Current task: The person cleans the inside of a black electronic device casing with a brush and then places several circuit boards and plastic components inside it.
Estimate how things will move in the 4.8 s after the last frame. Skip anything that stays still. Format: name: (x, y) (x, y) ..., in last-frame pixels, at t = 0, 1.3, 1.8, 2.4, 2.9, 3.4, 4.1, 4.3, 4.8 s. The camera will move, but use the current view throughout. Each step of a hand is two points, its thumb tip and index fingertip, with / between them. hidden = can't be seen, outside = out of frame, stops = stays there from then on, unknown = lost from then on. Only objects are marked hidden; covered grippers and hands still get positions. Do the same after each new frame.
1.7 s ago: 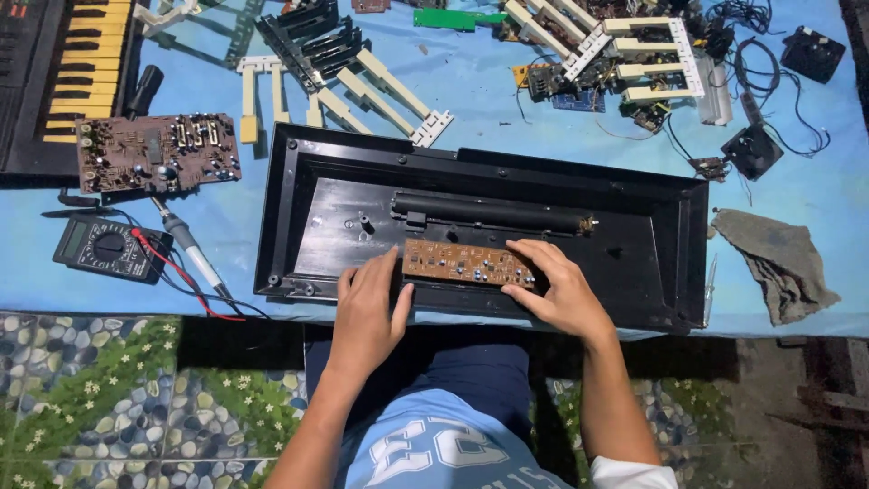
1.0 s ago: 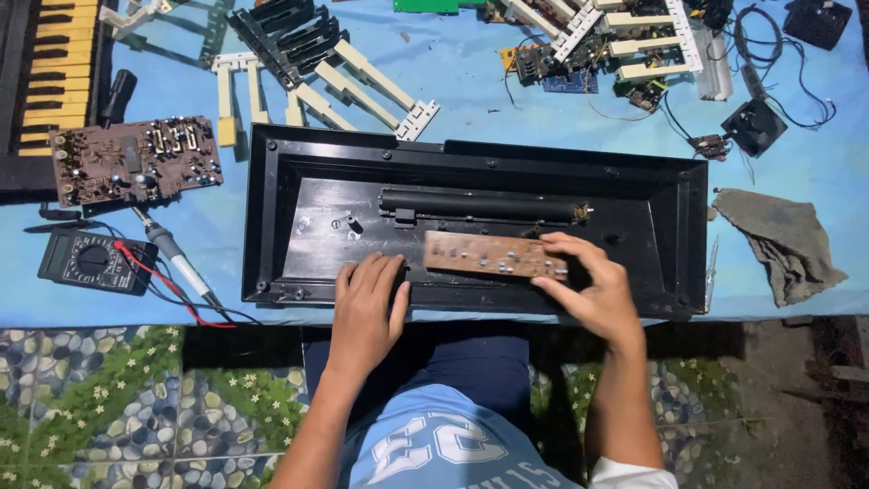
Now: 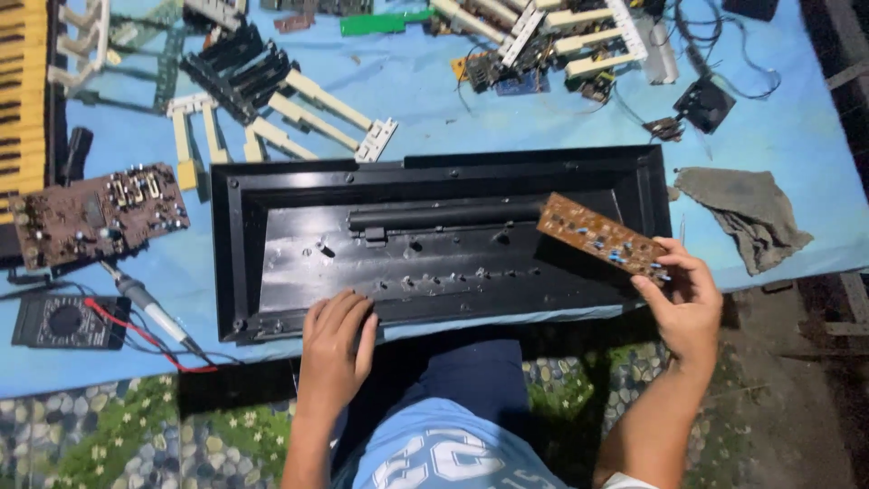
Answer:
long orange-brown circuit board: (603, 238) (430, 102) stops
narrow bright green circuit board: (380, 23) (371, 11) outside (403, 62) stops
long dark gray-green circuit board: (306, 5) (306, 5) (306, 5) (306, 5) (306, 5) outside outside outside (401, 162)
left hand: (375, 322)/(370, 304) (365, 320)/(362, 289) (367, 322)/(367, 292) (363, 325)/(363, 294) (364, 320)/(366, 294) (372, 299)/(375, 294) (367, 313)/(367, 289) (361, 314)/(358, 285) (350, 331)/(334, 299)
right hand: (638, 285)/(661, 264) (411, 23)/outside outside (429, 51)/(429, 46) (360, 12)/outside (362, 6)/outside outside outside (479, 156)/(471, 140)

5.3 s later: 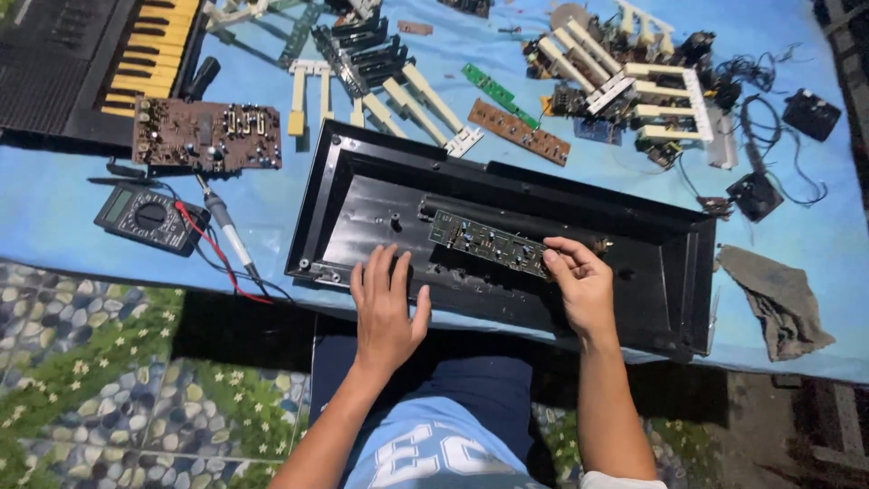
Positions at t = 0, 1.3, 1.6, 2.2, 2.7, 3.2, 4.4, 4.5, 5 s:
long dark gray-green circuit board: (492, 244) (509, 269) (509, 270) (512, 269) (513, 267) (517, 266) (527, 269) (531, 271) (592, 239)
left hand: (424, 283)/(409, 252) (374, 283)/(375, 275) stops
right hand: (548, 255)/(548, 241) (545, 298)/(554, 263) (542, 302)/(551, 267) (544, 298)/(555, 273) (546, 294)/(557, 273) (549, 296)/(572, 281) (560, 301)/(585, 277) (565, 302)/(589, 277) (632, 273)/(663, 250)

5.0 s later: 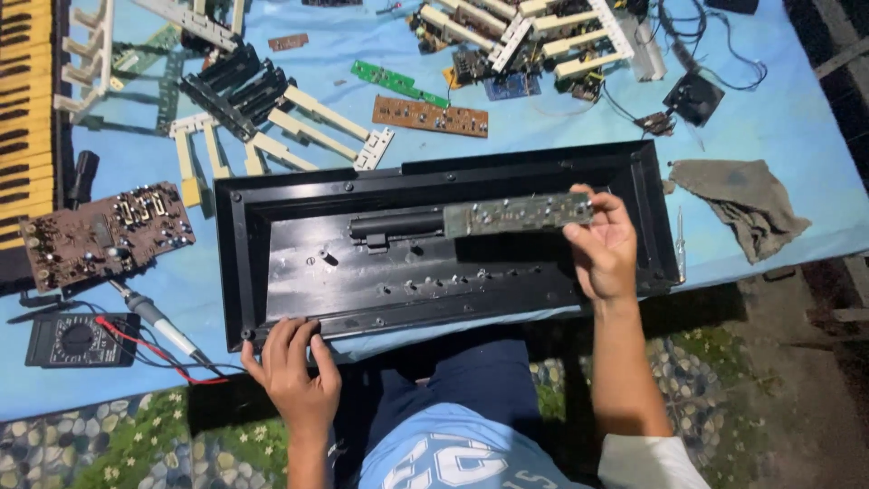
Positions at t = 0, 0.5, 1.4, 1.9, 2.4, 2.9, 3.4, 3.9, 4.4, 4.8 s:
long dark gray-green circuit board: (519, 215) (466, 113) (446, 134) stops
section of four white piano keys: (479, 26) (479, 26) outside (337, 67) stops
wide reddish-brown circuit board with green underside: hidden hidden hidden (485, 4) (470, 21) (473, 20) outside outside outside (448, 48)
left hand: (317, 338)/(317, 327) (319, 331)/(315, 316) (319, 325)/(317, 309) (322, 333)/(325, 320) (318, 338)/(329, 328) (336, 344)/(331, 334) (337, 340)/(332, 335) (328, 338)/(332, 328) (321, 337)/(323, 321) (319, 338)/(317, 318)
right hand: (569, 236)/(592, 203) (512, 114)/(521, 86) (461, 10)/(463, 10) (409, 20)/outside (475, 40)/(479, 33) (456, 40)/(484, 25) outside outside outside (492, 12)/outside

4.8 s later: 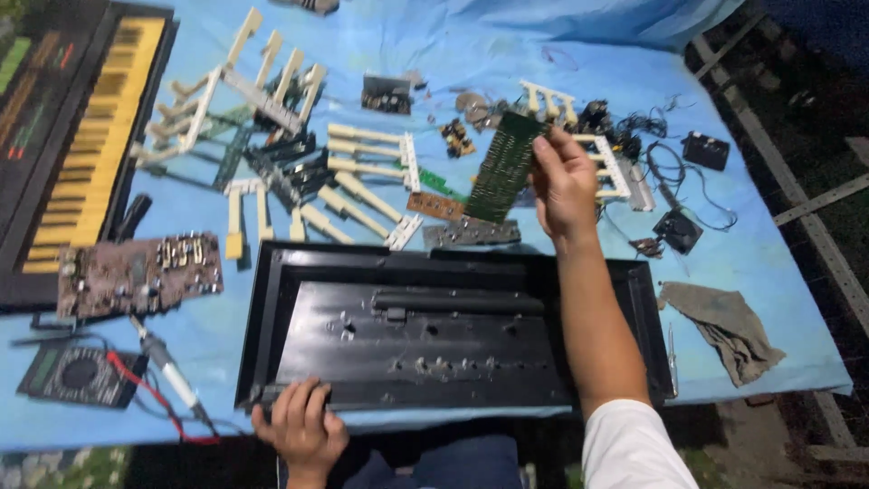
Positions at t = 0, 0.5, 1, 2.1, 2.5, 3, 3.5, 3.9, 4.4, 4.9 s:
wide reddish-brown circuit board with green underside: (505, 167) (435, 384) (423, 378) (430, 344) (442, 327) (441, 337) (434, 343) (435, 349) (430, 357) (446, 337)
left hand: (326, 411)/(327, 388) (401, 406)/(394, 380) (392, 375)/(382, 365) (382, 371)/(381, 348) (402, 370)/(420, 345) (385, 350)/(402, 339) (394, 342)/(404, 336) (405, 337)/(414, 334) (379, 311)/(386, 307) (368, 345)/(376, 322)
right hand: (543, 145)/(541, 128) (419, 407)/(406, 399) (426, 390)/(425, 371) (445, 344)/(441, 316) (452, 332)/(455, 318) (439, 352)/(450, 335) (429, 384)/(495, 299) (423, 369)/(462, 312) (475, 350)/(478, 316) (492, 336)/(493, 310)

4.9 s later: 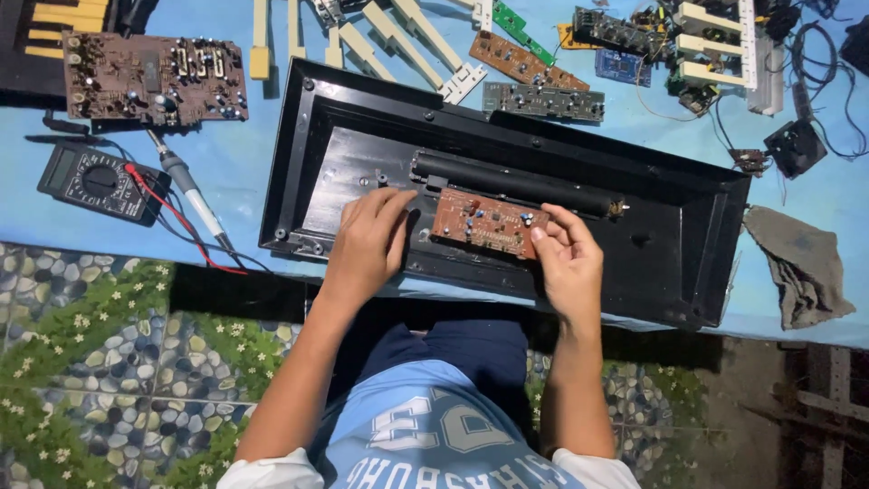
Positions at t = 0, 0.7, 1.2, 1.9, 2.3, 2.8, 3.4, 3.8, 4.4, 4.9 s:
left hand: (404, 215)/(417, 190) (426, 252)/(433, 194) (433, 261)/(441, 206) (431, 250)/(431, 200) (433, 251)/(431, 202) (432, 252)/(431, 214) (444, 262)/(441, 197) stops
right hand: (539, 234)/(548, 206) (531, 228)/(538, 205) (529, 235)/(532, 211) (525, 237)/(530, 217) (527, 236)/(531, 217) (509, 270)/(518, 220) (509, 264)/(517, 217) (514, 266)/(523, 222) stops

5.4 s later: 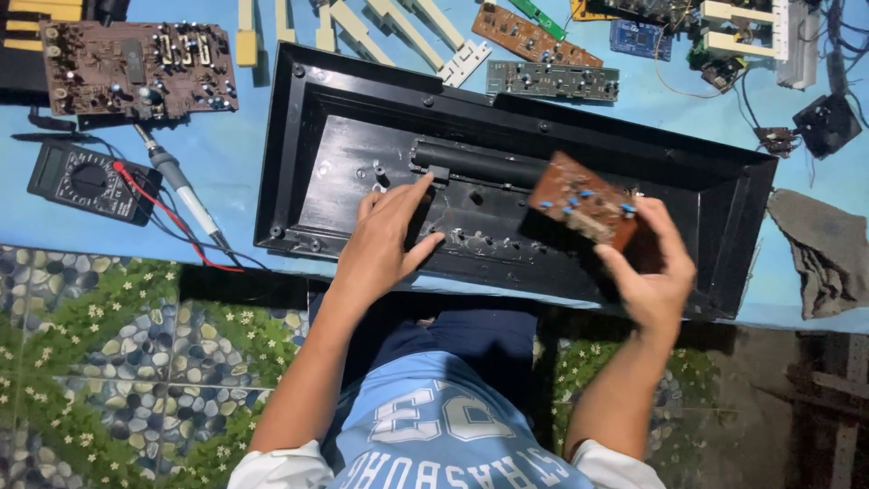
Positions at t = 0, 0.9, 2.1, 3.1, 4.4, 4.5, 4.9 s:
wide reddish-brown circuit board with green underside: (584, 204) (595, 227) (526, 226) (517, 234) (493, 221) stops
left hand: (439, 237)/(431, 175) (435, 243)/(429, 201) (473, 249)/(468, 206) (403, 247)/(385, 200) (394, 232)/(389, 207) (393, 231)/(389, 210) (393, 234)/(390, 217)
right hand: (594, 244)/(635, 204) (614, 264)/(645, 222) (550, 255)/(563, 228) (554, 260)/(562, 248) (524, 256)/(536, 209) (524, 255)/(535, 207) (522, 254)/(532, 201)

